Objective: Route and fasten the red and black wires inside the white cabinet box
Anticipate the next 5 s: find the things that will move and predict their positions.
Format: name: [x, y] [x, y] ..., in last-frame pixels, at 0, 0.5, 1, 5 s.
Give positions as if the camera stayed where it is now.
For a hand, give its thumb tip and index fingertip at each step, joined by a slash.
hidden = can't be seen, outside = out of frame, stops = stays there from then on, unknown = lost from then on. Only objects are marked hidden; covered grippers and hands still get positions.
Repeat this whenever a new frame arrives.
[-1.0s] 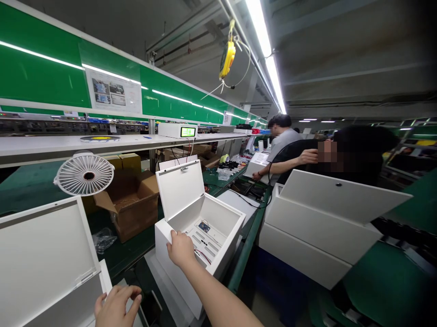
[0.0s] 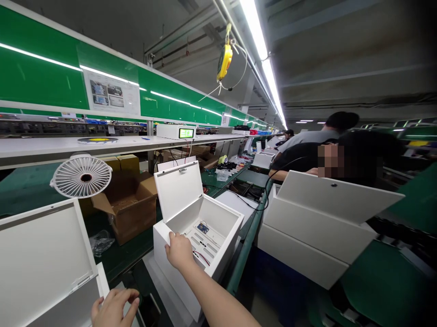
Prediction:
white cabinet box with hinged lid: [197, 230] [197, 230] [197, 230] [219, 205]
right hand: [168, 245]/[171, 238] [167, 246]/[171, 239] [167, 245]/[171, 238] [220, 240]/[214, 219]

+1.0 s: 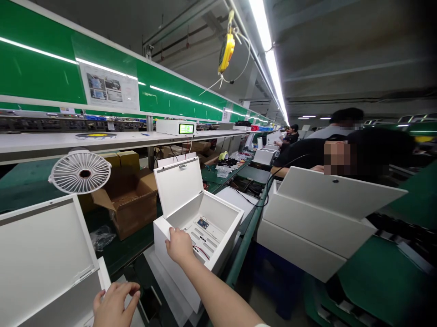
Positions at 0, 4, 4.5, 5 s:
white cabinet box with hinged lid: [197, 225] [218, 203] [223, 201] [183, 225]
white cabinet box with hinged lid: [53, 285] [53, 285] outside outside
right hand: [168, 240]/[171, 233] [220, 235]/[214, 214] [229, 221]/[222, 205] outside

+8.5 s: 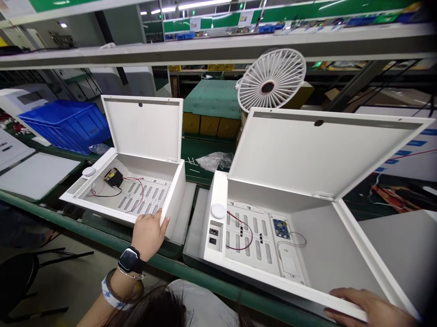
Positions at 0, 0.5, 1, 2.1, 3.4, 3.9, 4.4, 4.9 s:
white cabinet box with hinged lid: [133, 177] [132, 178] [125, 175] [121, 174] [127, 175] stops
left hand: [169, 218]/[163, 210] [169, 218]/[163, 211] [123, 206]/[132, 195] [104, 191]/[106, 185] stops

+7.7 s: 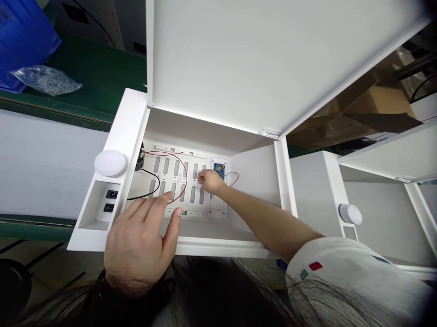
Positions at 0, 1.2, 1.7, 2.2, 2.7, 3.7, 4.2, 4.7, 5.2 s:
small white backing paper strip: hidden hidden [162, 212] [153, 194] [152, 199] stops
left hand: [176, 211]/[173, 195] [177, 212]/[173, 195] [158, 210]/[165, 196] [150, 207]/[149, 190] [149, 206]/[152, 193] [147, 204]/[159, 191] [148, 204]/[157, 191] stops
right hand: [202, 182]/[200, 183] [212, 191]/[207, 193] [170, 205]/[174, 205] [173, 171]/[172, 171] [183, 178]/[182, 178] [185, 178]/[181, 177] [184, 177]/[181, 179] [185, 175]/[182, 176] [185, 175]/[181, 173]

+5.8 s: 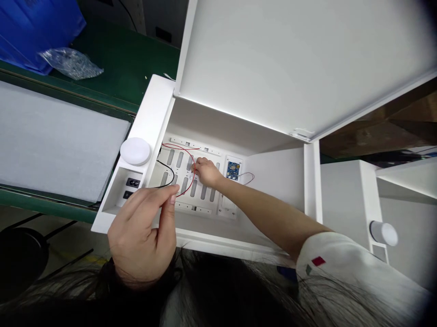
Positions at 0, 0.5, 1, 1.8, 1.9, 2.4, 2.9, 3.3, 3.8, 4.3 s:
small white backing paper strip: [177, 192] [178, 193] [170, 200] [134, 205] [125, 207] hidden hidden hidden hidden hidden
left hand: [172, 197]/[179, 186] [177, 198]/[181, 187] [170, 200]/[174, 194] [147, 192]/[147, 178] [143, 192]/[148, 182] [128, 192]/[127, 195] [130, 190]/[131, 191] stops
right hand: [197, 171]/[194, 172] [216, 182]/[213, 183] [190, 162]/[191, 162] [200, 156]/[202, 158] [202, 151]/[201, 150] [175, 166]/[174, 164] [175, 166]/[173, 167] [175, 166]/[173, 165] [174, 166]/[171, 166] [178, 164]/[173, 165]

